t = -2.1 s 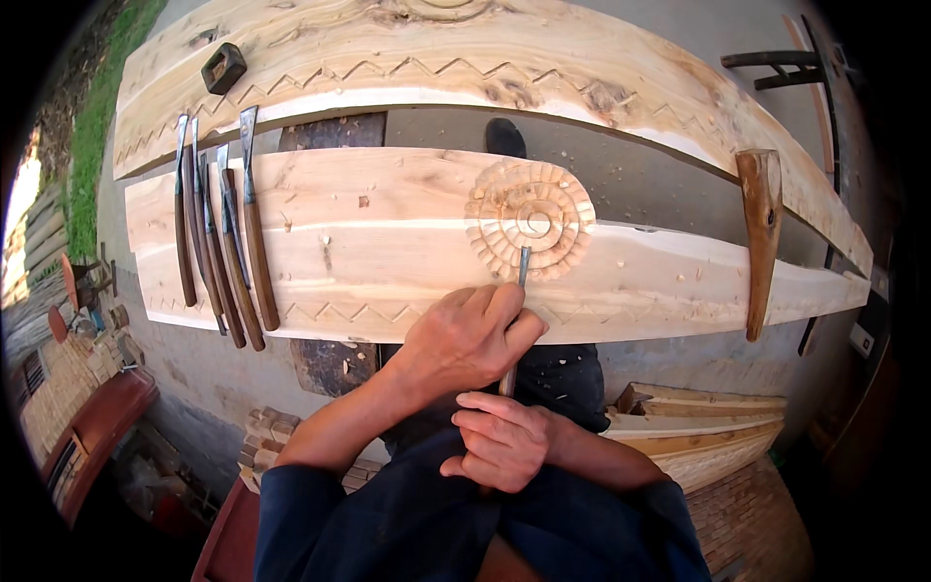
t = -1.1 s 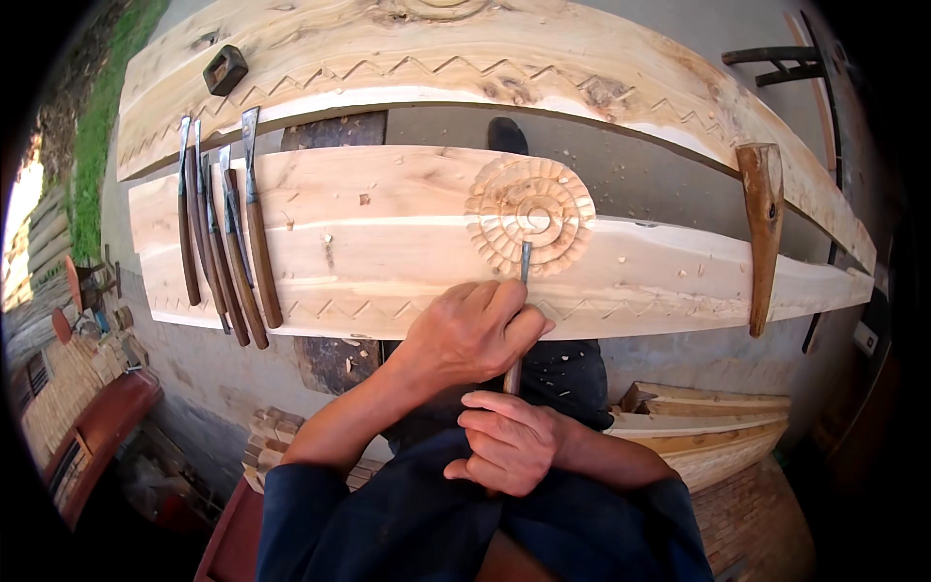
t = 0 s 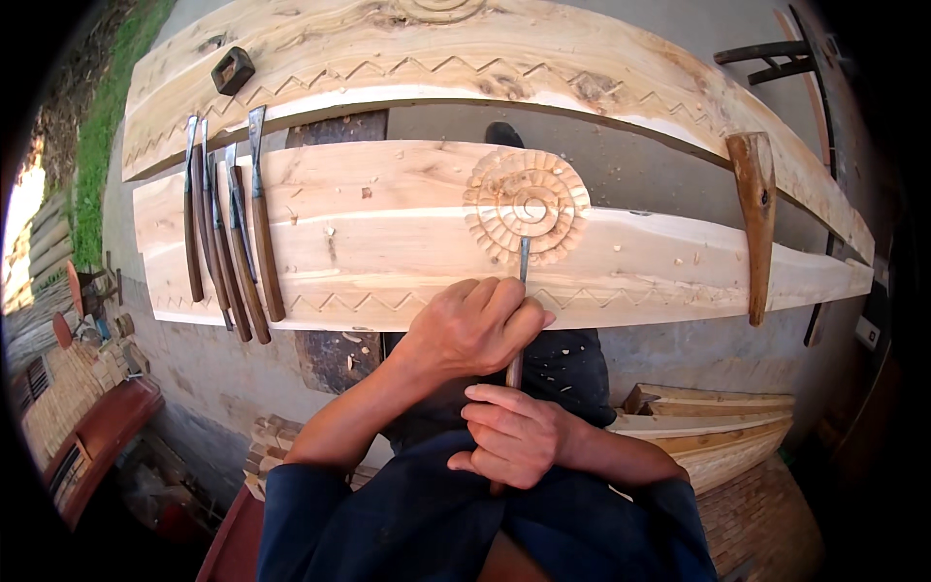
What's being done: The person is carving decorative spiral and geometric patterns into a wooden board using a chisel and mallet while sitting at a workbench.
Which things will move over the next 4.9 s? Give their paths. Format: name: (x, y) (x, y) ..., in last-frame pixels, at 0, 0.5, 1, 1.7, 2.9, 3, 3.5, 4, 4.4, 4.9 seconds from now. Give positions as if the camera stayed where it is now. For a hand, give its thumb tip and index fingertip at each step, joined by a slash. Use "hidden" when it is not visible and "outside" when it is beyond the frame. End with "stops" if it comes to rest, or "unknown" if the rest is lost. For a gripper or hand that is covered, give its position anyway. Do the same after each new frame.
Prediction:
narrow chisel with wooden handle: (515, 365) (514, 365) (519, 363) (516, 367) (505, 360) (508, 357) (598, 364) (564, 358) stops
right hand: (450, 456)/(490, 442) (451, 455)/(492, 440) (457, 458)/(499, 441) (454, 458)/(488, 445) (442, 448)/(481, 433) (443, 449)/(488, 432) (593, 478)/(619, 438) (576, 413)/(537, 406) (574, 403)/(539, 415) (577, 400)/(544, 425)

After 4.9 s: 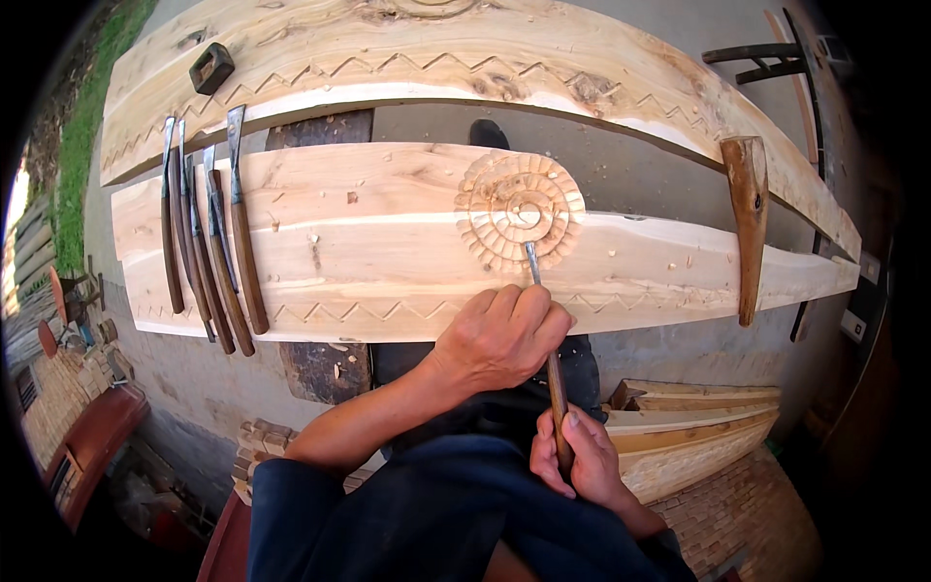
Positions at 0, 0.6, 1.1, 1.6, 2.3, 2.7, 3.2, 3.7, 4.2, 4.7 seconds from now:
narrow chisel with wooden handle: (554, 367) (555, 362) (555, 367) (557, 366) (555, 365) (554, 359) (553, 370) (526, 373) (521, 368) (538, 375)
left hand: (562, 320)/(535, 324) (559, 311)/(534, 319) (567, 322)/(539, 325) (561, 317)/(536, 326) (555, 314)/(533, 323) (556, 306)/(536, 315) (569, 329)/(551, 321) (546, 320)/(526, 324) (534, 316)/(526, 315) (570, 354)/(544, 342)
right hand: (571, 406)/(538, 431) (569, 402)/(540, 427) (571, 409)/(544, 436) (574, 408)/(546, 436) (570, 406)/(542, 431) (568, 397)/(540, 424) (560, 417)/(541, 446) (527, 419)/(509, 446) (522, 410)/(501, 439) (536, 437)/(523, 433)

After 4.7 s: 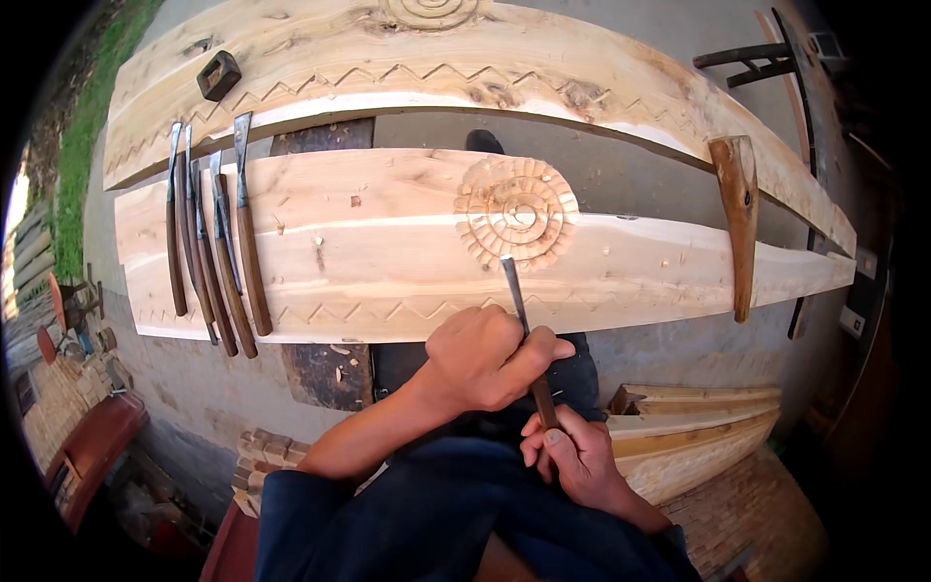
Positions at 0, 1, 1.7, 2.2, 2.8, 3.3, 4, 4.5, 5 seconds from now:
narrow chisel with wooden handle: (537, 372) (563, 358) (561, 352) (547, 369) (519, 363) (563, 365) (567, 358) (557, 360) (544, 355)
left hand: (567, 350)/(542, 338) (570, 323)/(544, 320) (563, 309)/(543, 311) (552, 326)/(548, 309) (525, 315)/(531, 298) (555, 333)/(556, 317) (559, 316)/(554, 302) (553, 317)/(545, 310) (543, 312)/(546, 300)
right hand: (537, 434)/(523, 431) (577, 412)/(572, 361) (575, 401)/(568, 349) (550, 412)/(523, 403) (512, 404)/(494, 411) (570, 414)/(577, 375) (582, 427)/(578, 376) (558, 439)/(562, 379) (549, 426)/(552, 366)

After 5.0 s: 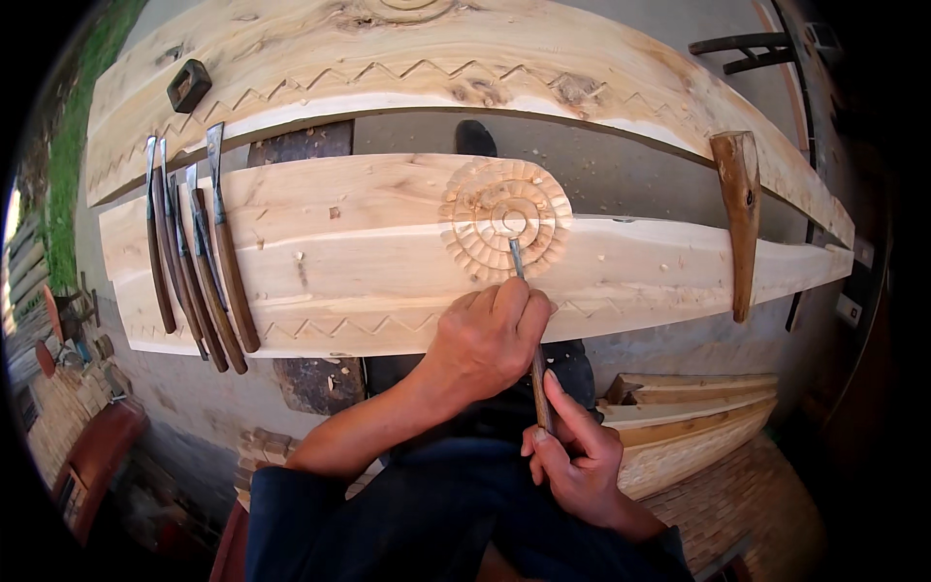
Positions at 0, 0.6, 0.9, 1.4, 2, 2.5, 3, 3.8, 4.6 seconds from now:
narrow chisel with wooden handle: (537, 362) (598, 362) (586, 364) (574, 363) (575, 364) (573, 360) (574, 361) (576, 356) (582, 361)
left hand: (536, 318)/(539, 306) (613, 392)/(621, 345) (606, 399)/(576, 357) (621, 398)/(571, 361) (615, 397)/(571, 360) (620, 391)/(571, 357) (620, 382)/(571, 354) (623, 386)/(575, 354) (610, 405)/(576, 365)
right hand: (544, 433)/(545, 374) (620, 424)/(613, 390) (604, 435)/(605, 390) (592, 437)/(594, 401) (593, 432)/(595, 397) (589, 424)/(591, 390) (589, 425)/(592, 389) (593, 427)/(595, 392) (602, 424)/(598, 396)

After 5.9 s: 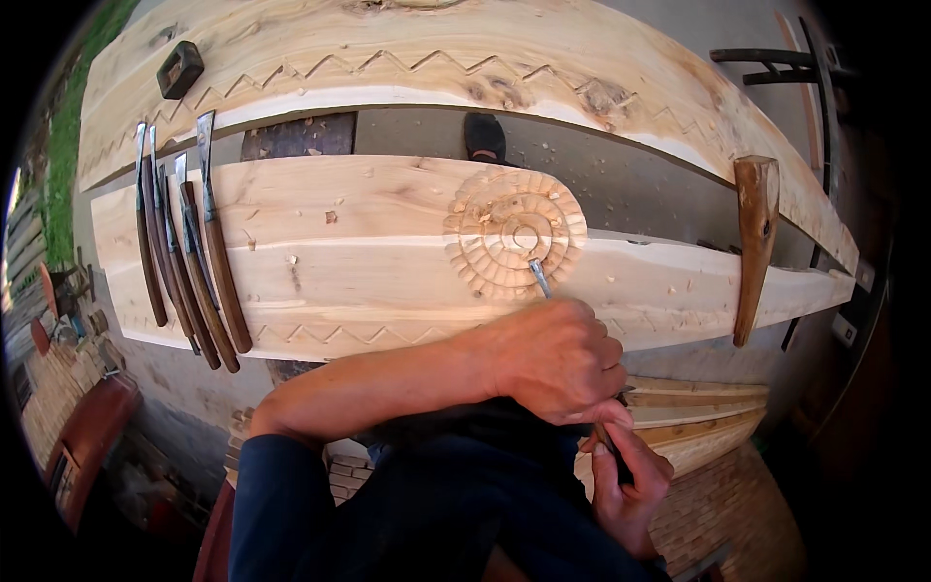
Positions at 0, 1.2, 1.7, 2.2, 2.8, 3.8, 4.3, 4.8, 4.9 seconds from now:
narrow chisel with wooden handle: (580, 374) (608, 356) (609, 355) (605, 356) (595, 370) (590, 363) (583, 357) (625, 349) (641, 342)
left hand: (620, 421)/(579, 380) (623, 395)/(609, 363) (625, 397)/(612, 362) (619, 392)/(607, 362) (616, 387)/(593, 372) (608, 373)/(585, 366) (608, 363)/(589, 360) (535, 331)/(549, 318) (510, 284)/(513, 259)
right hand: (597, 444)/(600, 415) (637, 407)/(641, 380) (639, 407)/(644, 380) (636, 411)/(638, 384) (622, 433)/(626, 398) (605, 424)/(610, 393) (604, 418)/(607, 387) (631, 420)/(643, 394) (643, 413)/(657, 384)

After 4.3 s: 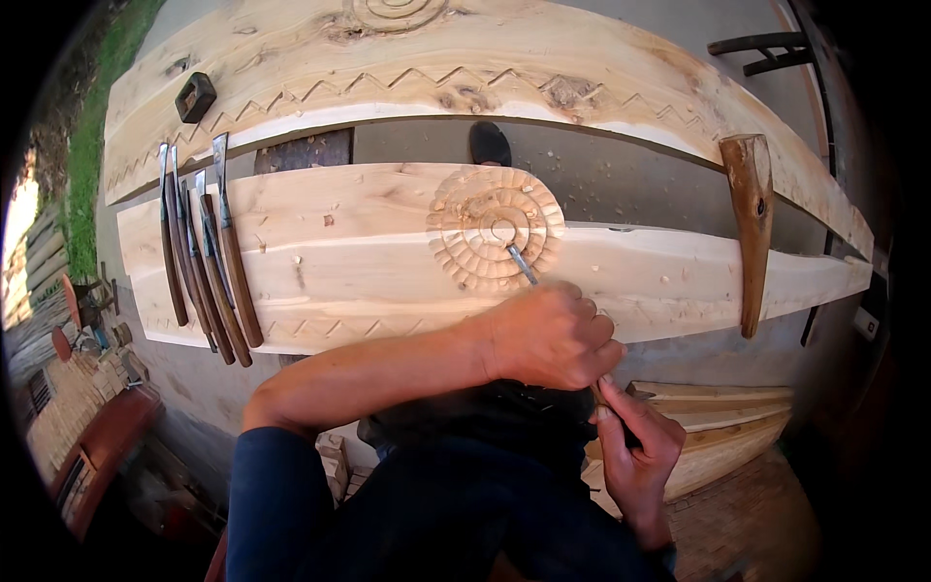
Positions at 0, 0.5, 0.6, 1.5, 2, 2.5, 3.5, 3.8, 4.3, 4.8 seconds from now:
narrow chisel with wooden handle: (577, 351) (622, 344) (640, 336) (710, 301) (476, 301) (89, 146) (620, 350) (622, 341) (613, 347) (610, 349)
left hand: (604, 357)/(584, 354) (524, 323)/(533, 307) (497, 278)/(494, 252) (577, 444)/(593, 414) (461, 287)/(463, 262) (112, 116)/(133, 104) (621, 370)/(614, 350) (627, 375)/(615, 351) (624, 390)/(608, 358) (626, 385)/(605, 353)
right hand: (602, 413)/(602, 380) (633, 417)/(641, 388) (645, 410)/(657, 378) (691, 381)/(708, 343) (588, 416)/(571, 342) (581, 370)/(571, 322) (649, 415)/(664, 374) (652, 410)/(666, 368) (644, 408)/(646, 377) (645, 405)/(639, 378)

